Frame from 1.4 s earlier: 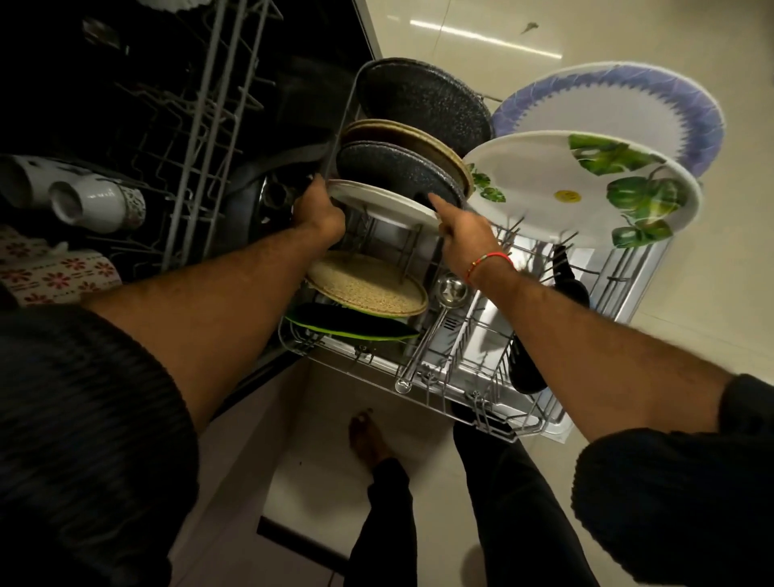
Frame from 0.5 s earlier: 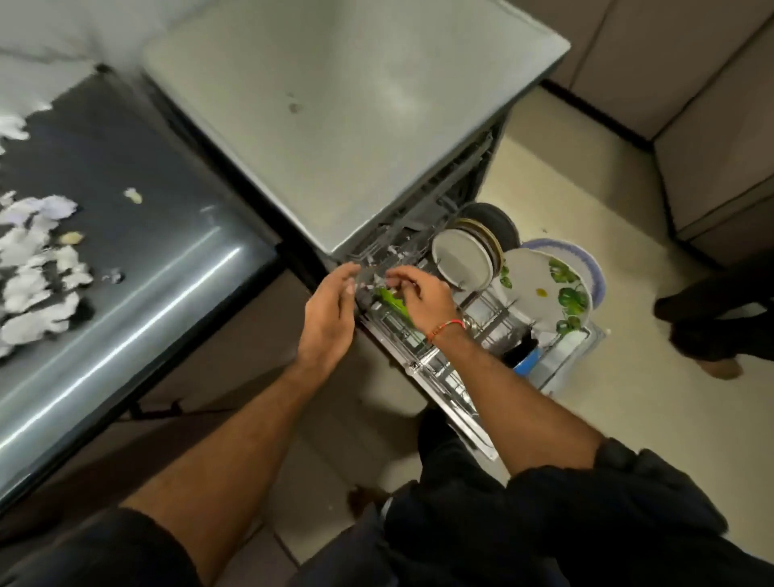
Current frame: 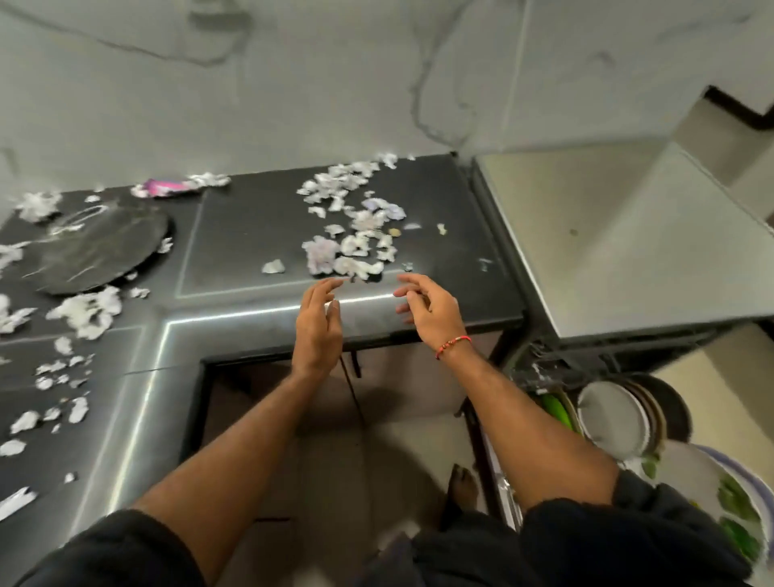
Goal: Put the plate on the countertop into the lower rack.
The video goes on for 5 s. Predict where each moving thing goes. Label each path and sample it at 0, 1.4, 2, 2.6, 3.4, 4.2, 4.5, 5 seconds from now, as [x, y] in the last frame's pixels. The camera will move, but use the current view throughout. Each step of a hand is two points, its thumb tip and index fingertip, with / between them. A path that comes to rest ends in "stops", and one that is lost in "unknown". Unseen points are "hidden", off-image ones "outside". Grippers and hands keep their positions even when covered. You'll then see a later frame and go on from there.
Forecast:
black marble-patterned plate: [94, 247] [94, 247] [89, 226] [120, 179] [350, 228] [611, 330] outside outside
left hand: [328, 304]/[334, 282] [65, 292]/[41, 277] [33, 301]/[9, 281] [58, 237]/[21, 223] [270, 251]/[278, 249] [505, 292]/[515, 277] [634, 337]/[641, 329] [717, 427]/[726, 426]
right hand: [408, 292]/[394, 279] [145, 254]/[156, 248] [121, 232]/[117, 229] [188, 172]/[179, 162] [423, 197]/[417, 203] [748, 392]/[753, 374] outside outside

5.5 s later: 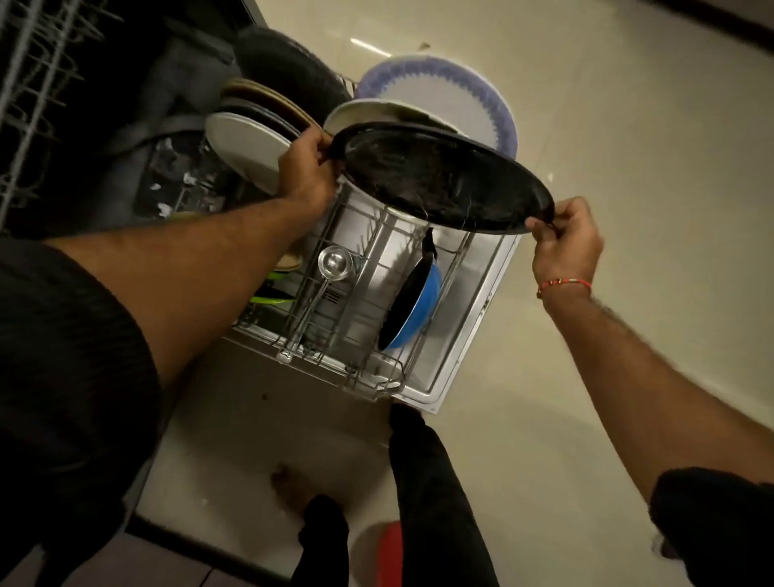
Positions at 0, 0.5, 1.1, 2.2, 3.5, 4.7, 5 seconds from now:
black marble-patterned plate: [440, 177] [419, 172] [414, 171] [401, 177] stops
lower wire dishwasher rack: [345, 260] [345, 260] [345, 260] [345, 260] [309, 239] [202, 187] [202, 189]
left hand: [336, 163]/[338, 153] [337, 183]/[311, 112] [293, 231]/[289, 189] [356, 455]/[318, 422] [390, 348]/[385, 344] [260, 285]/[265, 277] [260, 285]/[270, 280]
right hand: [539, 234]/[546, 221] [494, 206]/[499, 169] [491, 219]/[513, 152] [481, 354]/[449, 318] [449, 241]/[446, 221] [314, 171]/[319, 150] [312, 166]/[325, 157]

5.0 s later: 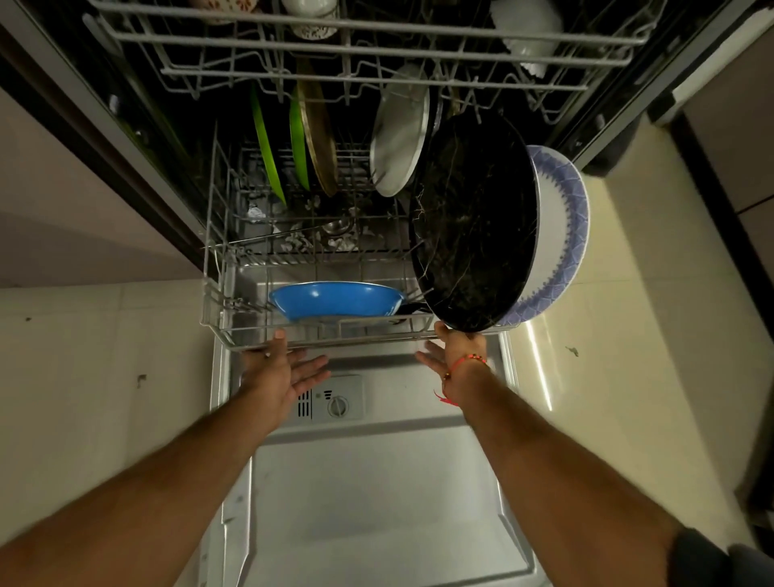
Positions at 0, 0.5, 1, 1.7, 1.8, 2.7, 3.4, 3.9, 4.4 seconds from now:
black marble-patterned plate: [474, 221] [473, 221] [486, 227] [503, 290] stops
lower wire dishwasher rack: [353, 228] [351, 229] [355, 237] [355, 231] [355, 231] [345, 244] [348, 289] [340, 313] [296, 323]
steel ladle: [302, 231] [302, 231] [302, 231] [302, 231] [302, 231] [302, 231] [302, 231] [302, 231] [274, 307]
large white plate with blue rim: [559, 236] [560, 217] [578, 225] [563, 252] stops
left hand: [284, 330]/[294, 335] [289, 334]/[295, 342] [289, 345]/[297, 353] [282, 337]/[289, 343] [282, 336]/[288, 343] [287, 362]/[293, 364] [283, 437]/[291, 435] [231, 441]/[236, 472] [149, 333]/[162, 340]
right hand: [437, 323]/[450, 328] [510, 265]/[528, 263] [546, 258]/[573, 227] [484, 323]/[499, 328] [439, 333]/[443, 337] [430, 357]/[436, 345] [432, 426]/[446, 409] [458, 437]/[450, 462] [319, 312]/[315, 309]

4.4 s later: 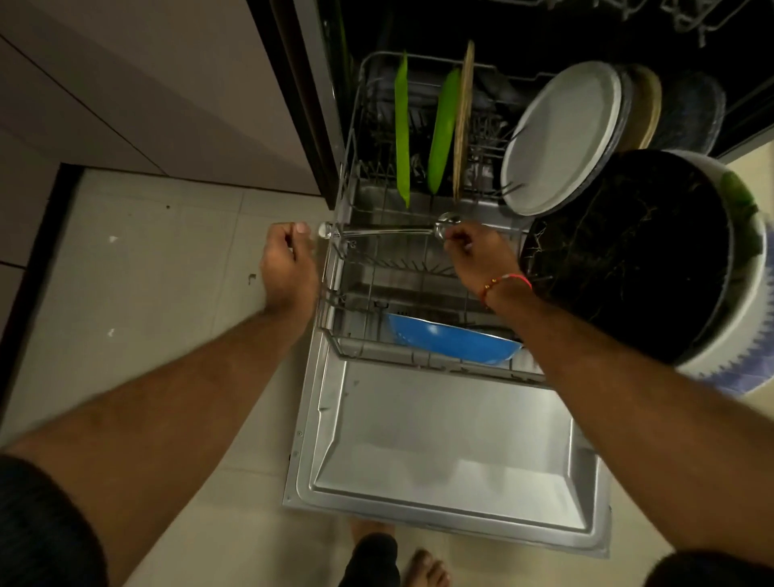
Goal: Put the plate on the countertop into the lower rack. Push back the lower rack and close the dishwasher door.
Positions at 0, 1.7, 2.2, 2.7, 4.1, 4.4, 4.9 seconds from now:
lower wire dishwasher rack: [466, 224] [466, 224] [466, 224] [466, 224] [487, 158] [483, 111] [486, 99]
steel ladle: [397, 230] hidden hidden [437, 243] [465, 162] [465, 162] hidden

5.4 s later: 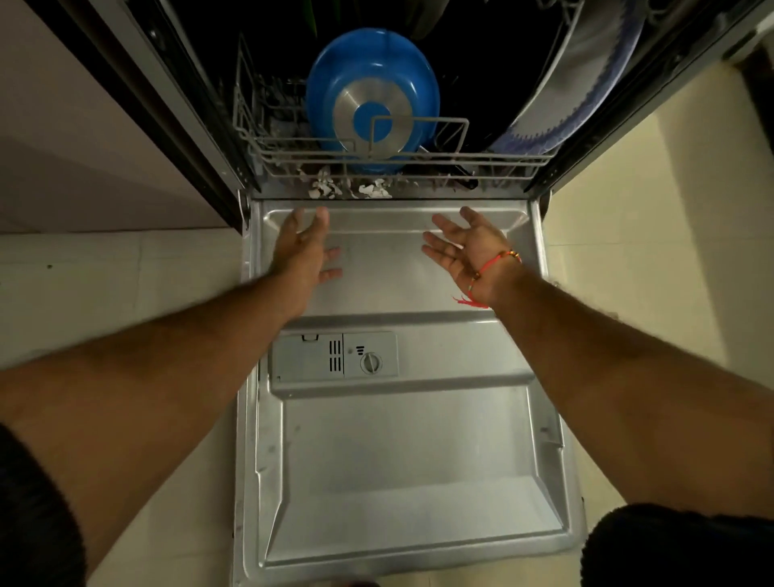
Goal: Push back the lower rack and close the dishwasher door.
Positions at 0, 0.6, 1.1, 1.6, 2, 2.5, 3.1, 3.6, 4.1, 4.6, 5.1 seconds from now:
dishwasher door: [402, 381] [402, 381] [402, 379] [411, 387] [453, 386] [490, 138] outside outside outside outside outside
left hand: [325, 213]/[306, 206] [365, 572]/[324, 504] [349, 571]/[362, 528] outside/[362, 575] outside unknown
right hand: [443, 239]/[456, 213] [472, 534]/[477, 477] [449, 562]/[442, 514] outside/[478, 576] outside unknown

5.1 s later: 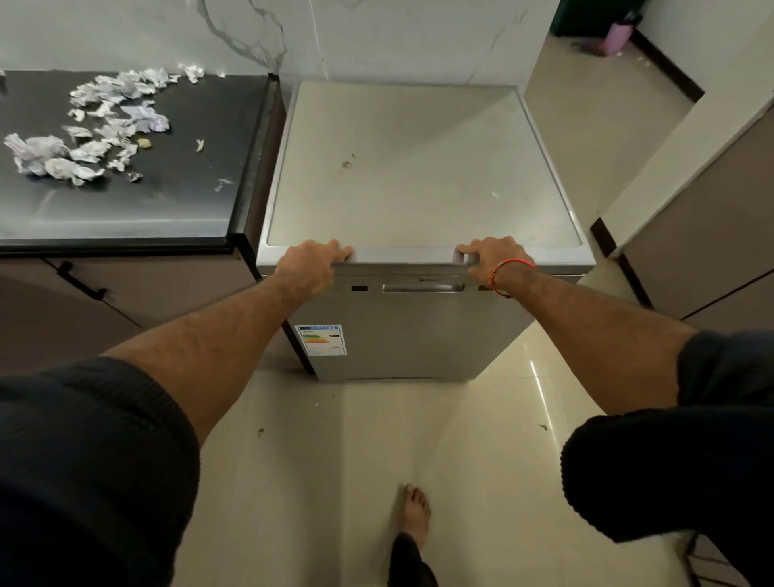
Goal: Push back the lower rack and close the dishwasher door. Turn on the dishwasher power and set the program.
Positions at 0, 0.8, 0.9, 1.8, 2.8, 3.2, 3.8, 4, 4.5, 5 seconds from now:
left hand: [325, 272]/[347, 249] [265, 143]/[281, 120] [253, 107]/[270, 81] outside outside outside [285, 121]/[282, 75] [295, 186]/[295, 150] [277, 276]/[281, 241] [304, 306]/[282, 252]
right hand: [478, 270]/[458, 251] [358, 144]/[352, 133] [340, 111]/[334, 95] outside outside outside [362, 80]/[346, 62] [384, 139]/[368, 124] [373, 263]/[354, 243] [386, 294]/[358, 253]

